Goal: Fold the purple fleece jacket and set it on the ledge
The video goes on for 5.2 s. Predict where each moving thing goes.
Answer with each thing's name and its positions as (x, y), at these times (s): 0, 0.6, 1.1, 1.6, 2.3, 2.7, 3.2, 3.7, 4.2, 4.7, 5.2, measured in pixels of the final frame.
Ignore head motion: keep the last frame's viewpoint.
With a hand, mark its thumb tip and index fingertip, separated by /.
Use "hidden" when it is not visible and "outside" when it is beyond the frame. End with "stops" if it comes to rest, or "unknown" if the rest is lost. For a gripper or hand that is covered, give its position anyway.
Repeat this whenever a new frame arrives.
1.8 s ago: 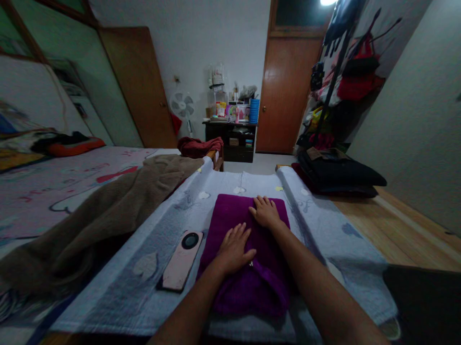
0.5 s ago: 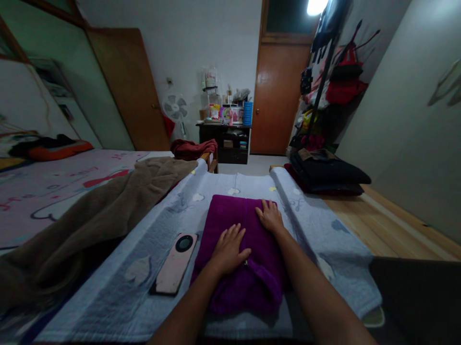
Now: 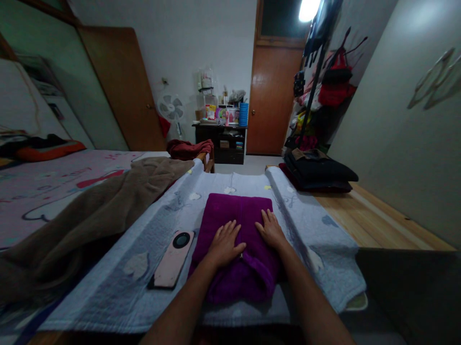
left hand: (244, 245)/(240, 226) (244, 245)/(240, 226) (242, 244)/(240, 226) (230, 219)/(230, 207) (229, 211)/(228, 209) (221, 205)/(223, 206) (211, 206)/(207, 197) (237, 206)/(238, 201) (237, 205)/(228, 196) (223, 205)/(224, 198) (232, 237)/(229, 221)
right hand: (256, 223)/(262, 211) (269, 239)/(265, 226) (250, 235)/(247, 222) stops

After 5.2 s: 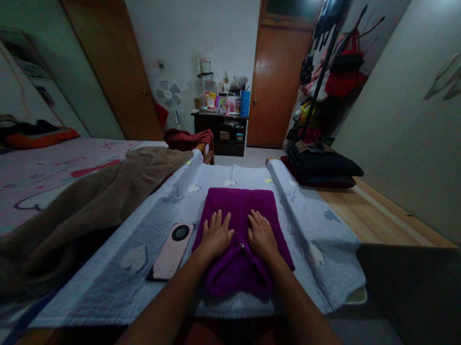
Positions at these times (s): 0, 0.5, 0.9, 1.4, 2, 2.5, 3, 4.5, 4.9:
right hand: (251, 230)/(248, 216) (254, 229)/(252, 218) (256, 232)/(253, 218) (249, 234)/(245, 223) (254, 241)/(254, 225) (260, 227)/(260, 225) (245, 196)/(244, 190) (274, 215)/(278, 208) (269, 215)/(267, 217)

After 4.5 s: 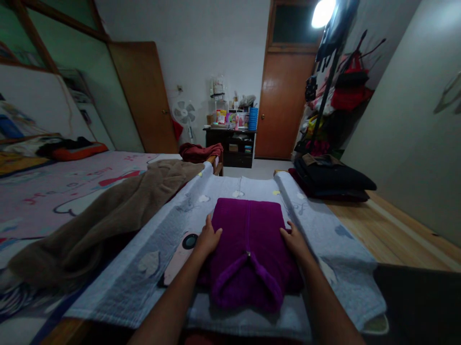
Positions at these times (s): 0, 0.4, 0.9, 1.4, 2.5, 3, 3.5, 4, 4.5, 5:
purple fleece jacket: (249, 249) (249, 247) (252, 243) (250, 245) (247, 247) (249, 247) (253, 238) (250, 234) (249, 247) (248, 249)
left hand: (220, 228)/(209, 215) (223, 237)/(225, 226) (223, 226)/(222, 209) (218, 226)/(216, 212) (211, 269)/(204, 259) (224, 257)/(223, 248) (224, 236)/(224, 230) (228, 198)/(227, 196) (229, 199)/(232, 193) (241, 235)/(239, 221)
right hand: (281, 227)/(286, 220) (277, 227)/(275, 229) (284, 230)/(284, 226) (281, 244)/(289, 234) (262, 204)/(266, 208) (261, 200)/(265, 203) unknown

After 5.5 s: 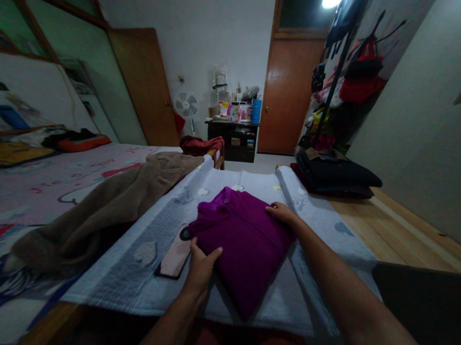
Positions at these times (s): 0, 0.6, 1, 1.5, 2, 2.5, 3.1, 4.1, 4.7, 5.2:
left hand: (218, 244)/(199, 233) (216, 236)/(210, 224) (217, 214)/(215, 206) (231, 214)/(233, 210) (246, 213)/(240, 203) (247, 205)/(238, 201) (239, 205)/(233, 199) (246, 220)/(242, 209) (232, 219)/(224, 207) (219, 227)/(210, 222)
right hand: (266, 208)/(268, 208) (266, 207)/(264, 209) (283, 221)/(280, 217) (265, 217)/(260, 214) (258, 208)/(254, 202) (255, 210)/(256, 201) (254, 206)/(262, 200) (251, 222)/(253, 212) (262, 217)/(268, 207) (280, 233)/(282, 232)

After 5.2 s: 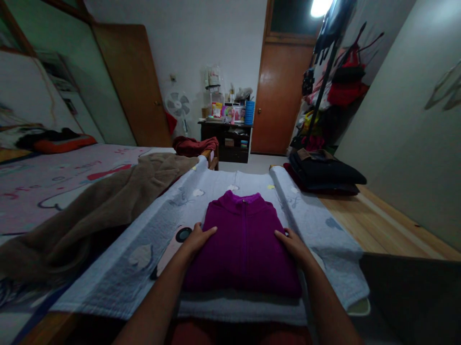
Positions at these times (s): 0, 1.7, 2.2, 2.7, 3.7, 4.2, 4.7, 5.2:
purple fleece jacket: (243, 245) (366, 231) (363, 235) (358, 232) (351, 227) stops
left hand: (216, 227)/(207, 223) (340, 216)/(327, 204) (344, 215)/(322, 200) (337, 219)/(314, 204) (329, 209)/(323, 199) (262, 231)/(262, 218) (240, 238)/(240, 226) (235, 238)/(238, 228)
right hand: (275, 231)/(277, 229) (394, 218)/(393, 214) (389, 219)/(385, 217) (379, 214)/(385, 210) (338, 211)/(334, 203) (303, 208)/(300, 199) (252, 224)/(251, 217) (252, 224)/(251, 217)

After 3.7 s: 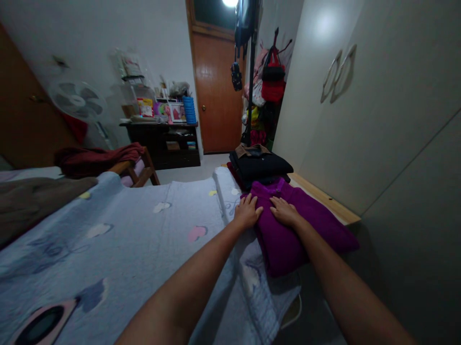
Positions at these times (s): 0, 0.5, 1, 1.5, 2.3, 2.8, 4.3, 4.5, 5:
brown fleece garment: (29, 205) (29, 205) (29, 205) (29, 205) (29, 205) outside outside outside outside
left hand: (262, 208)/(258, 198) (190, 260)/(193, 240) (159, 283)/(162, 262) (147, 289)/(154, 270) outside outside outside outside outside
right hand: (271, 207)/(269, 199) (234, 217)/(232, 206) (179, 254)/(181, 243) (180, 253)/(180, 242) (181, 251)/(181, 244) (178, 252)/(180, 243) (157, 260)/(160, 247) (157, 260)/(160, 247) (133, 266)/(138, 238)

